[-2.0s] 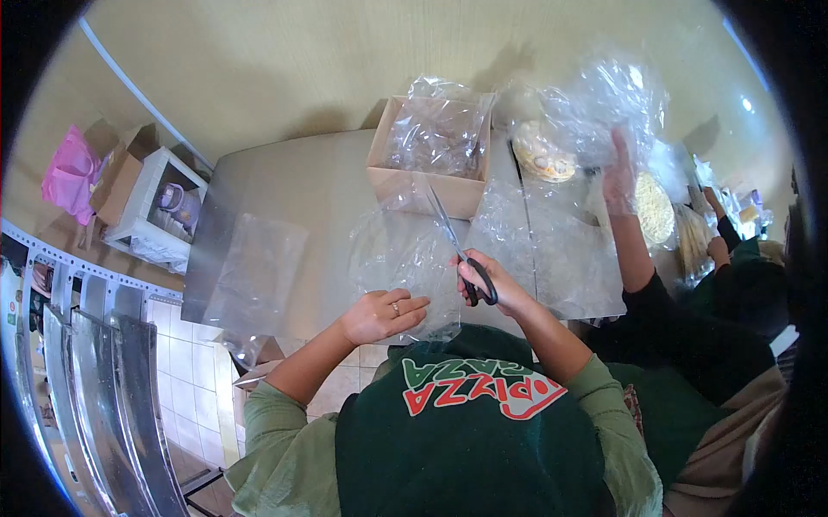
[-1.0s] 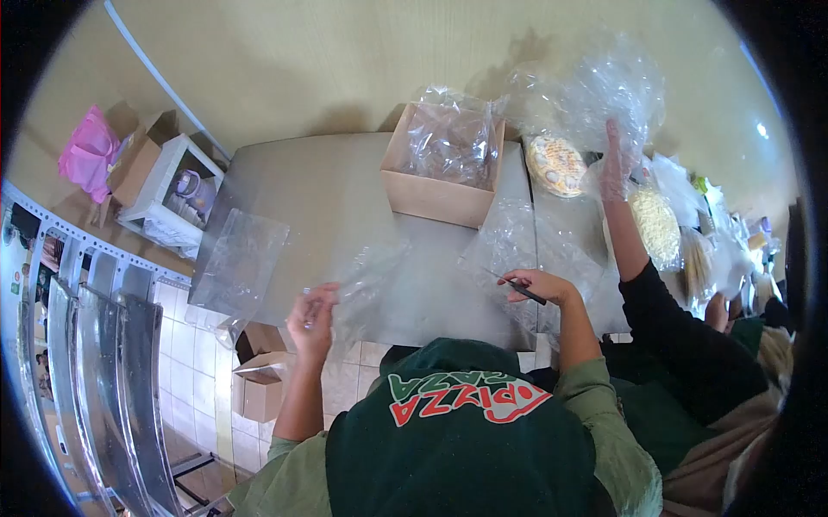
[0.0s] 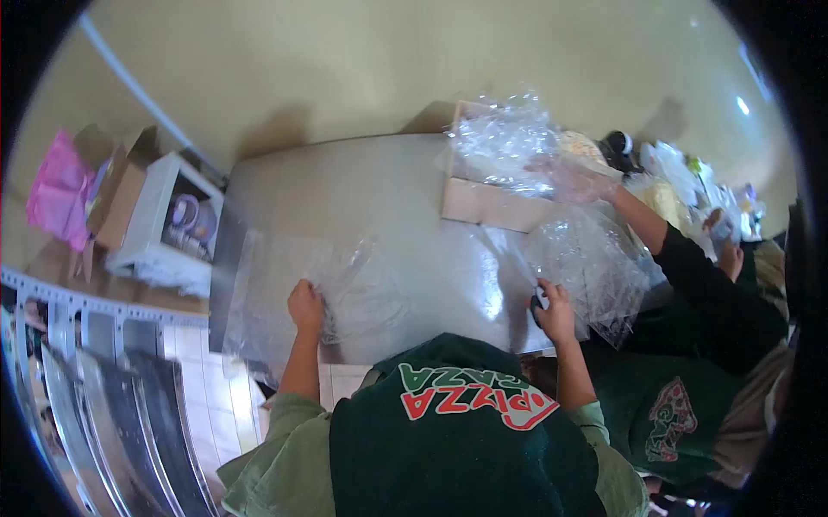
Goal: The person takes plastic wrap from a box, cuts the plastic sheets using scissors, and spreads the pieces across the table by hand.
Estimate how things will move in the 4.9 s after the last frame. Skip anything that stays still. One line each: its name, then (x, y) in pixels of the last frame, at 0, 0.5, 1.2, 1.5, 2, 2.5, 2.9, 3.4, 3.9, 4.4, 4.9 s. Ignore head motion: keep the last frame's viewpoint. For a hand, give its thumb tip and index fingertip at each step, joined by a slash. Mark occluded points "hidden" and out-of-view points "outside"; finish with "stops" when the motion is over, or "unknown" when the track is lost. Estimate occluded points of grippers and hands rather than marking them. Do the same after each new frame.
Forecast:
black-handled scissors: (537, 292) (550, 286) (556, 309) (610, 296) (573, 269) stops
clear plastic sheet: (362, 295) (372, 289) (496, 309) (479, 294) (477, 288) (495, 279) stops
clear plastic bag: (269, 295) (277, 294) (531, 277) (534, 282) (519, 264) (501, 262) (591, 204) (624, 252) (585, 222) (383, 197) (469, 231)
left hand: (315, 292)/(311, 288) (328, 289)/(321, 283) (527, 361)/(535, 352) (536, 329)/(544, 314) (546, 319)/(540, 312) (439, 275)/(443, 267) (518, 209)/(525, 199) (623, 235)/(626, 230) (531, 133)/(534, 134) (383, 166)/(387, 165) (482, 224)/(488, 222)
right hand: (534, 305)/(541, 283) (556, 303)/(557, 278) (561, 319)/(552, 297) (608, 314)/(601, 294) (578, 280)/(578, 250) (576, 245)/(579, 216) (566, 174)/(576, 150) (615, 275)/(616, 268) (681, 276)/(673, 265) (602, 197)/(624, 166) (488, 187)/(481, 173)

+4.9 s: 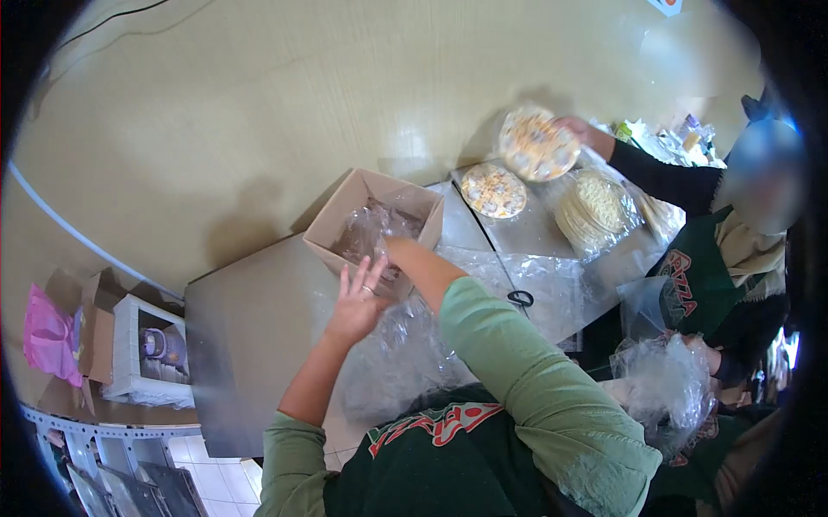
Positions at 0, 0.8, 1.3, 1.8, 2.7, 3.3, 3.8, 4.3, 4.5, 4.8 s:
open cardboard box: (373, 230) (376, 221) (401, 202) (397, 208) (382, 202) (369, 207) (364, 204) (397, 194) (396, 190) (394, 203)
clear plastic bag: (375, 317) (369, 311) (399, 293) (395, 297) (390, 293) (385, 296) (389, 294) (409, 254) (422, 250) (415, 270)
left hand: (381, 310)/(386, 306) (393, 281)/(402, 277) (420, 273)/(431, 268) (422, 283)/(431, 276) (414, 273)/(425, 265) (400, 281)/(416, 268) (392, 272)/(407, 257) (433, 228)/(447, 225) (440, 220)/(452, 217) (408, 231)/(411, 220)
right hand: (389, 264)/(382, 250) (508, 327)/(513, 298) (492, 361)/(500, 323) (487, 365)/(496, 327) (499, 356)/(498, 325) (486, 348)/(482, 318) (486, 349)/(482, 319) (484, 349)/(481, 319) (486, 349)/(483, 319) (513, 318)/(513, 299)

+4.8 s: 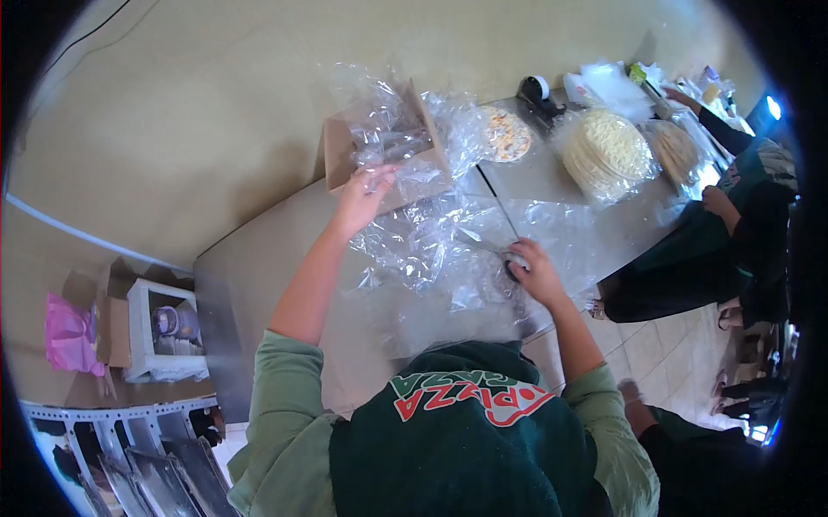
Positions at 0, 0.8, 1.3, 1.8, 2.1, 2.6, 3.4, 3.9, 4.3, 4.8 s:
black-handled scissors: (502, 255) (507, 254) (536, 231) (489, 264) (532, 261) (493, 258) (557, 246) (556, 237) (531, 241) (535, 235)
clear plastic bag: (401, 220) (386, 192) (368, 251) (408, 283) (327, 260) (393, 174) (468, 171) (467, 151) (406, 167) (436, 180)
left hand: (391, 180)/(394, 168) (340, 167)/(354, 171) (340, 314)/(347, 295) (403, 276)/(403, 261) (364, 263)/(323, 252) (411, 197)/(415, 196) (492, 161)/(514, 169) (509, 173)/(484, 150) (462, 184)/(461, 186) (490, 185)/(484, 188)
right hand: (514, 268)/(514, 247) (524, 271)/(518, 241) (547, 253)/(528, 237) (486, 280)/(474, 267) (579, 290)/(509, 286) (538, 249)/(484, 285) (602, 248)/(547, 257) (603, 240)/(546, 247) (577, 240)/(519, 260) (576, 234)/(522, 245)

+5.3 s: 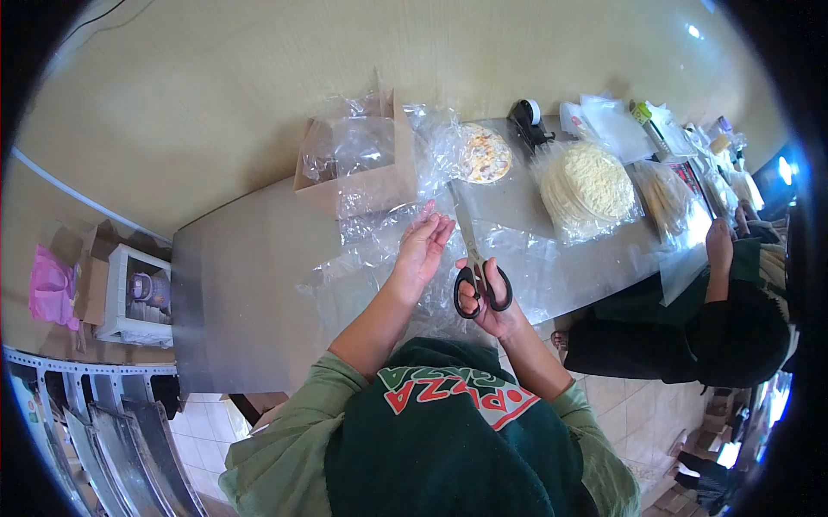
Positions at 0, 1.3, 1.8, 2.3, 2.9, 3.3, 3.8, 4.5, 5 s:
black-handled scissors: (475, 260) (456, 221) (452, 209) (464, 222) (513, 208) (499, 226) (543, 244) (491, 309) (506, 299)
clear plastic bag: (382, 194) (386, 196) (393, 203) (399, 177) (415, 197) (403, 225) (416, 248) hidden hidden
left hand: (433, 217)/(431, 202) (414, 231)/(422, 211) (436, 250)/(450, 249) (378, 129)/(395, 98) (432, 133)/(445, 128) (433, 174)/(444, 172) (363, 113)/(372, 108) (367, 166)/(365, 154) (343, 180)/(340, 156)
right hand: (499, 259)/(458, 265) (492, 216)/(442, 227) (469, 204)/(435, 213) (475, 265)/(449, 233) (563, 258)/(491, 228) (526, 274)/(482, 239) (545, 269)/(529, 251) (486, 320)/(498, 309) (499, 309)/(510, 292)

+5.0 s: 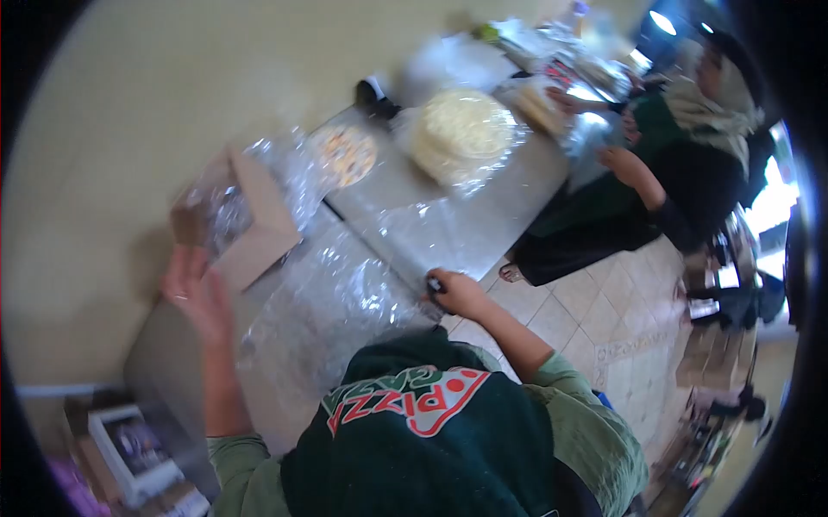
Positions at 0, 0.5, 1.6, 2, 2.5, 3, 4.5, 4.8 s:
black-handled scissors: (430, 284) (425, 292) (462, 361) (459, 374) (440, 360) (436, 291) (433, 189) (477, 210)
clear plastic sheet: (323, 323) (323, 323) (326, 333) (323, 339) (322, 335) (343, 325) (308, 318) (308, 318)
large clear plastic sheet: (420, 239) (420, 239) (420, 239) (420, 239) (420, 239) (420, 239) (405, 249) (410, 247)
left hand: (215, 269)/(198, 250) (349, 386)/(337, 364) (407, 358)/(403, 332) (388, 367)/(381, 355) (372, 359)/(361, 349) (308, 297)/(299, 282) (223, 370)/(234, 369) (343, 334)/(369, 335)
right hand: (428, 297)/(430, 276) (433, 309)/(431, 286) (462, 370)/(462, 350) (456, 384)/(451, 363) (434, 366)/(432, 346) (429, 308)/(436, 285) (419, 203)/(425, 187) (452, 220)/(462, 203)

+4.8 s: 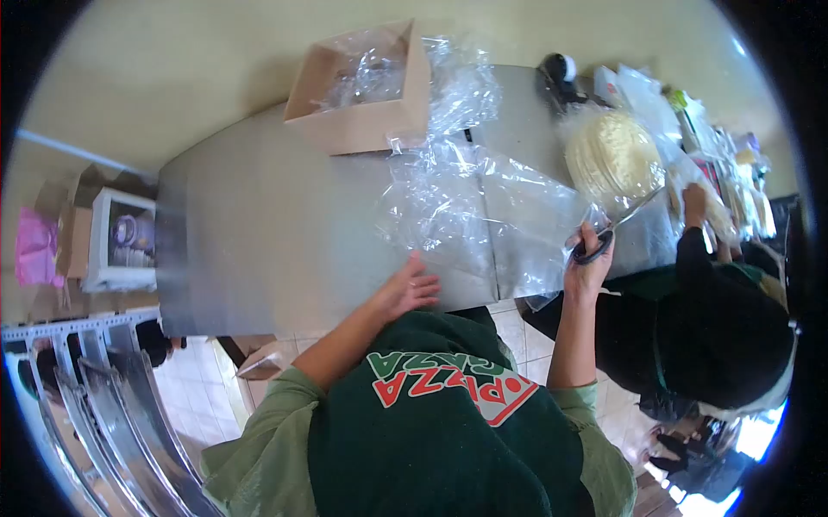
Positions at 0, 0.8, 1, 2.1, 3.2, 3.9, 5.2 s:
black-handled scissors: (608, 233) (573, 291) (569, 244) (593, 159) (630, 183) (667, 183) (613, 180)
clear plastic sheet: (433, 213) (448, 218) (453, 219) (442, 238) stops
large clear plastic sheet: (533, 220) (539, 230) (539, 230) (530, 143) (559, 141) (530, 117) (538, 157)
left hand: (411, 253)/(428, 269) (459, 254)/(459, 259) (463, 261)/(459, 268) (461, 158)/(465, 146) (412, 96)/(460, 92) (331, 98)/(346, 91) (432, 149)/(443, 119)
right hand: (584, 224)/(599, 217) (563, 308)/(579, 295) (559, 257)/(575, 240) (574, 168)/(582, 151) (605, 172)/(622, 156) (639, 185)/(653, 170) (620, 182)/(595, 164)

